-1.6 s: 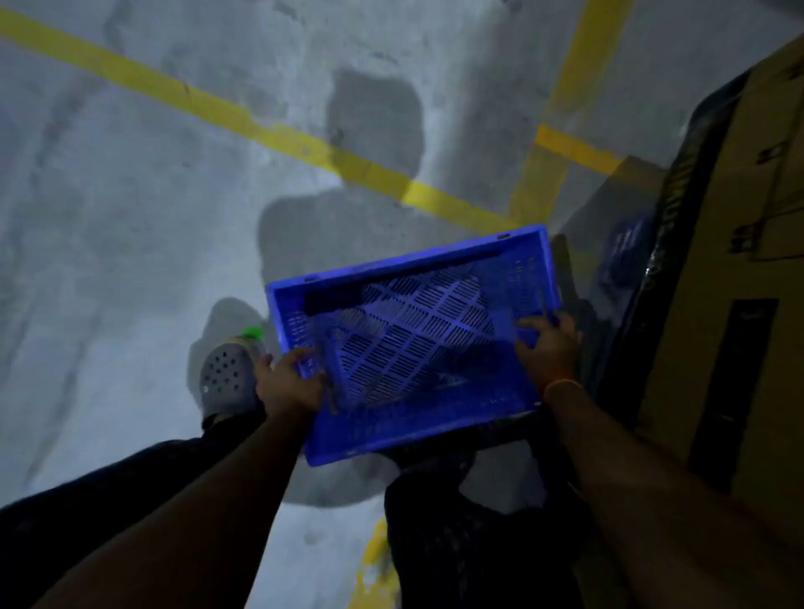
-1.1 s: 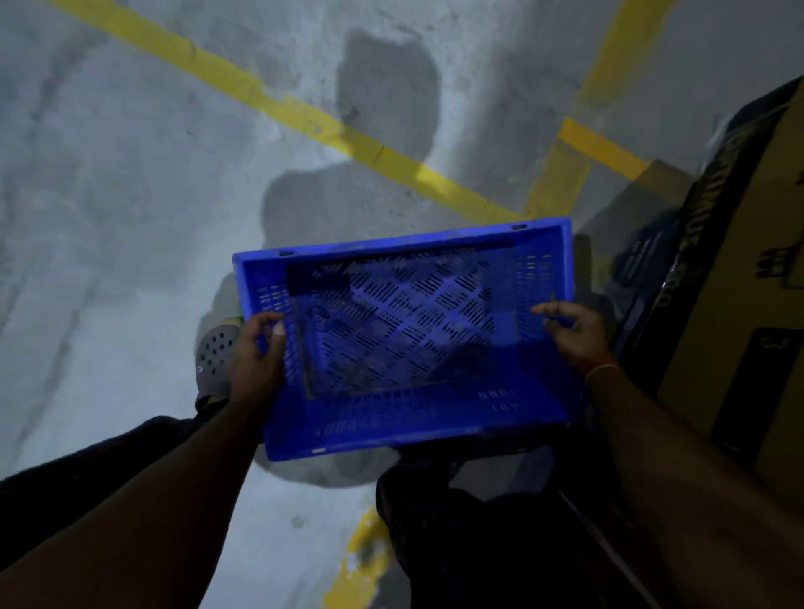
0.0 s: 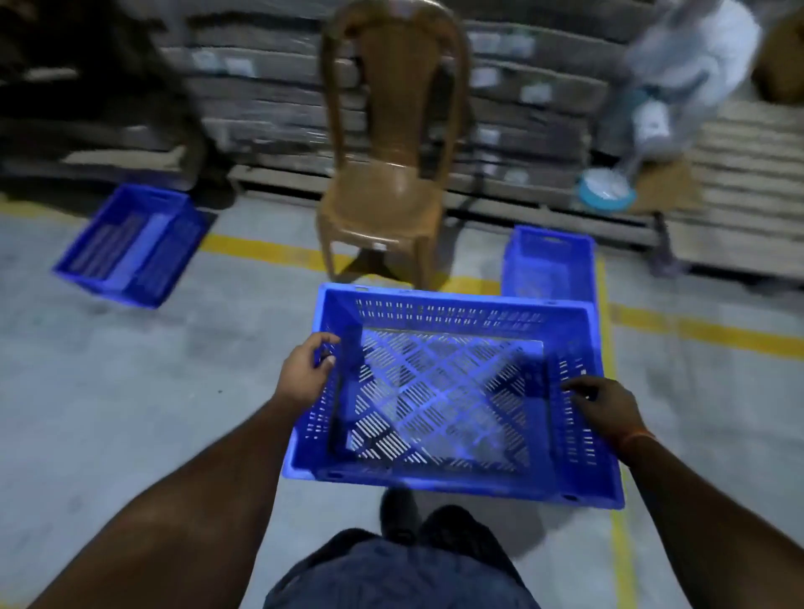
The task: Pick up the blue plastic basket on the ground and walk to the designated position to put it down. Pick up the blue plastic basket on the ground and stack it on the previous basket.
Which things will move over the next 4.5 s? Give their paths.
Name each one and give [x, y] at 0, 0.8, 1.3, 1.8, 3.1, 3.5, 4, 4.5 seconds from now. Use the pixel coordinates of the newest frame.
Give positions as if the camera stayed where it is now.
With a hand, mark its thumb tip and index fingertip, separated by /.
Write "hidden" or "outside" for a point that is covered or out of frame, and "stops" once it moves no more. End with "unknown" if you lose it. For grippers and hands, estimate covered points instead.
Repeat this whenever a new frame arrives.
blue plastic basket with lattice bottom: [452, 396] [211, 324] [108, 356] [41, 465] [157, 562] [151, 585] stops
left hand: [327, 362]/[337, 345] [54, 381]/[43, 368] outside outside [172, 605]/outside [87, 603]/outside outside outside
right hand: [575, 406]/[564, 395] [253, 207]/[236, 209] [60, 224]/[48, 231] outside [41, 565]/[39, 574] outside outside outside

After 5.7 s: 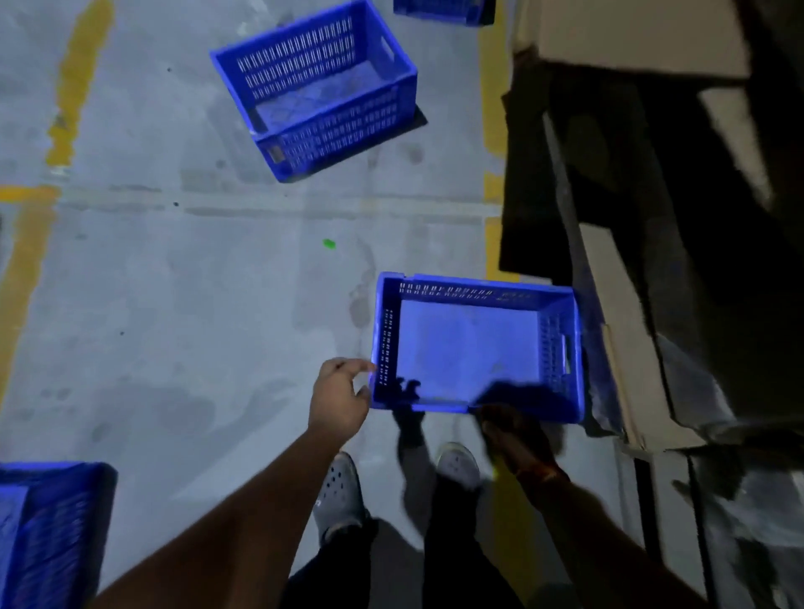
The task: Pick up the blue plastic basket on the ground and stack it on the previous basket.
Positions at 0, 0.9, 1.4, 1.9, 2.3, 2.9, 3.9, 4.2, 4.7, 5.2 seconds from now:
blue plastic basket with solid bottom: [477, 348] [420, 343] [394, 350] [378, 372] [315, 441] outside outside outside outside outside
left hand: [363, 392]/[374, 369] [322, 362]/[341, 345] [298, 368]/[313, 349] [264, 389]/[275, 373] [130, 506]/[140, 484] outside outside outside outside outside
right hand: [487, 426]/[480, 419] [497, 370]/[494, 362] [481, 355]/[482, 347] [487, 359]/[481, 349] [496, 359]/[481, 357] [265, 484]/[236, 504] outside outside outside outside

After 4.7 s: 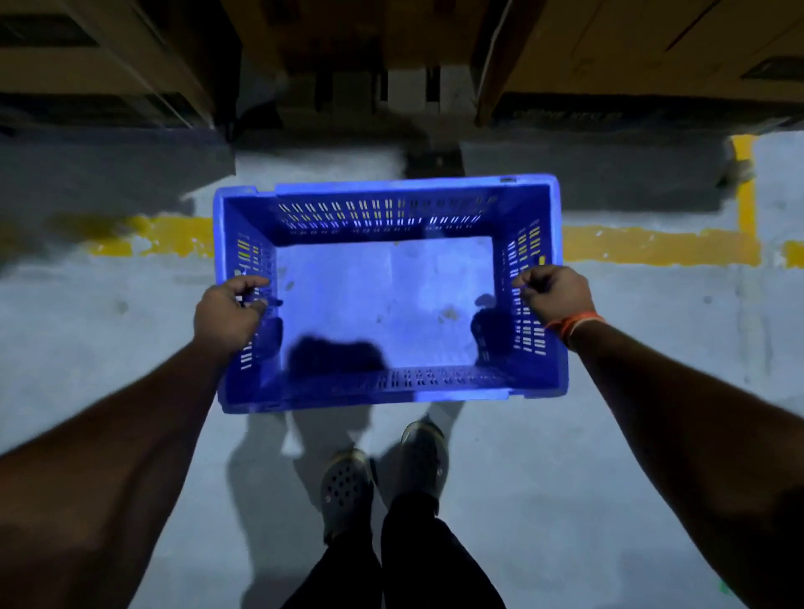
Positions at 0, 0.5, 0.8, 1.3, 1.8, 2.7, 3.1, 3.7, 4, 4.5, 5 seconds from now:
blue plastic basket with solid bottom: [391, 295] [388, 284] [391, 299] [386, 304] [388, 322] [397, 328] [395, 330] [396, 337] [399, 331] [403, 332] [385, 332]
left hand: [260, 304]/[266, 287] [253, 312]/[263, 301] [247, 322]/[259, 310] [243, 331]/[255, 319] [260, 357]/[254, 331] [237, 362]/[243, 342] [240, 350]/[248, 347] [236, 344]/[246, 338] [236, 346]/[250, 339] [225, 346]/[245, 337] [215, 346]/[234, 338]
right hand: [526, 292]/[519, 288] [529, 280]/[518, 279] [526, 301]/[521, 302] [525, 302]/[526, 303] [529, 315]/[519, 311] [526, 315]/[524, 308] [518, 308]/[523, 306] [514, 307]/[517, 300] [515, 296]/[519, 286] [515, 293]/[518, 282] [507, 299]/[506, 285]

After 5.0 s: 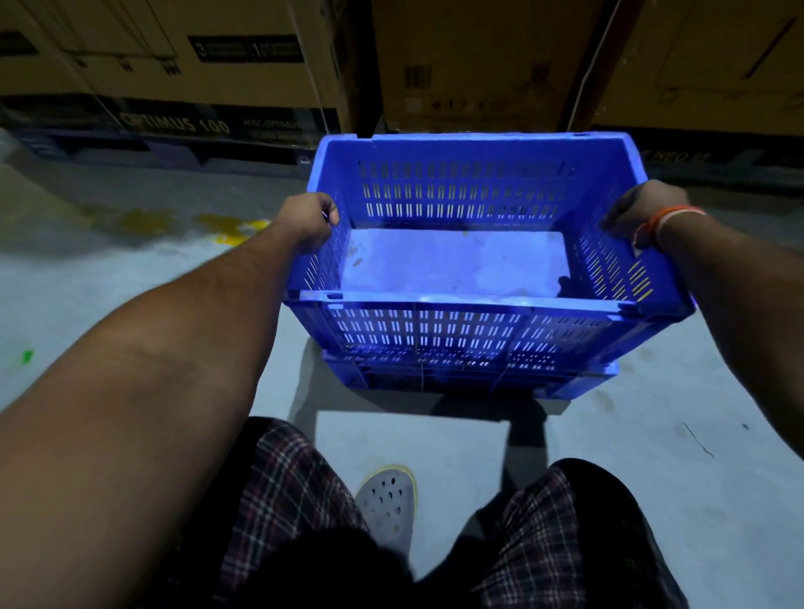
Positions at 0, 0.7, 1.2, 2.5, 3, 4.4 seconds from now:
blue plastic basket with solid bottom: [477, 249] [470, 250] [471, 256] [474, 258] [478, 261] [452, 171]
left hand: [316, 226]/[335, 223] [325, 233]/[338, 227] [321, 240]/[332, 236] [321, 233]/[333, 229] [319, 235]/[332, 231] [178, 167]/[203, 158]
right hand: [613, 232]/[611, 223] [627, 238]/[613, 236] [623, 240]/[616, 236] [627, 246]/[619, 247] [621, 247]/[615, 250] [559, 200]/[569, 193]

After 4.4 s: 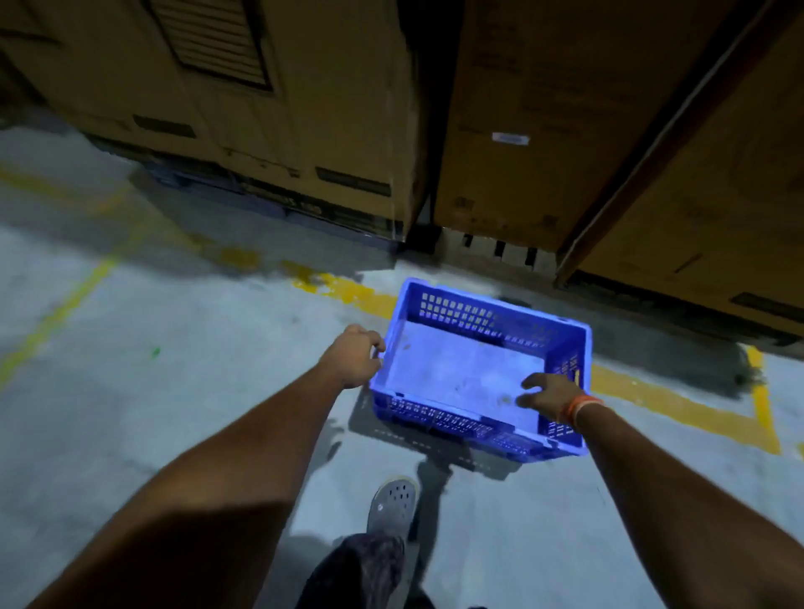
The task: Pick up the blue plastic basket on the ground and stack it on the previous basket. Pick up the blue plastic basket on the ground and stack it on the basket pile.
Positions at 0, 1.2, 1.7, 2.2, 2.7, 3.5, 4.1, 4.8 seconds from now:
left hand: [376, 367]/[380, 355] outside outside outside outside outside outside outside
right hand: [519, 407]/[527, 393] outside outside outside outside outside outside outside

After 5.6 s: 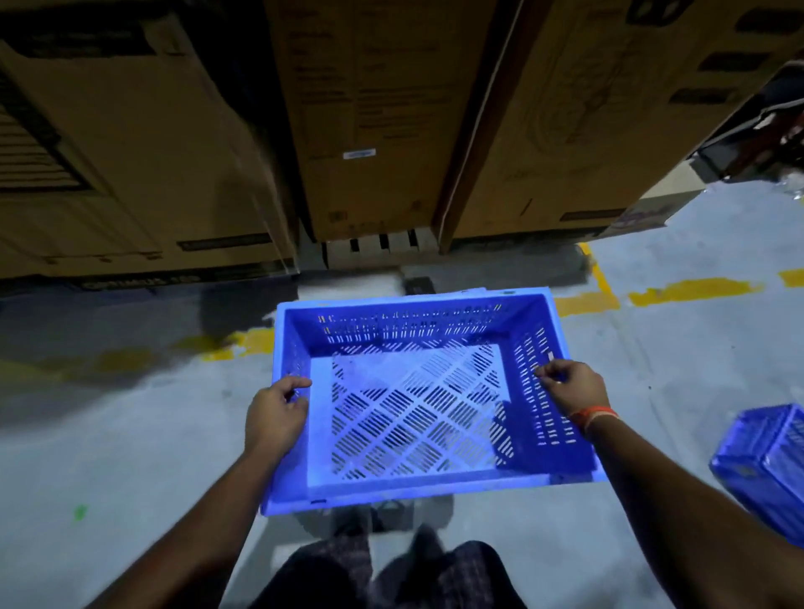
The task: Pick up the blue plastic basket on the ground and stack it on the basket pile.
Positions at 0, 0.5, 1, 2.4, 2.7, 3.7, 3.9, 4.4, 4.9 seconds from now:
blue plastic basket with lattice bottom: [425, 402] [436, 331] [440, 323] [435, 337] [437, 336] [438, 336] [437, 336] [443, 342] [443, 342]
left hand: [302, 404]/[310, 388] [350, 350]/[353, 334] [347, 351]/[350, 340] [339, 360]/[346, 356] [338, 358]/[343, 356] [338, 355]/[341, 353] [336, 355]/[339, 353] [420, 411]/[418, 395] [525, 452]/[527, 444]
right hand: [539, 382]/[540, 382] [523, 322]/[515, 319] [518, 315]/[513, 311] [512, 319]/[509, 317] [513, 319]/[508, 317] [512, 319]/[508, 318] [514, 319]/[508, 318] [548, 402]/[539, 381] [633, 469]/[622, 454]

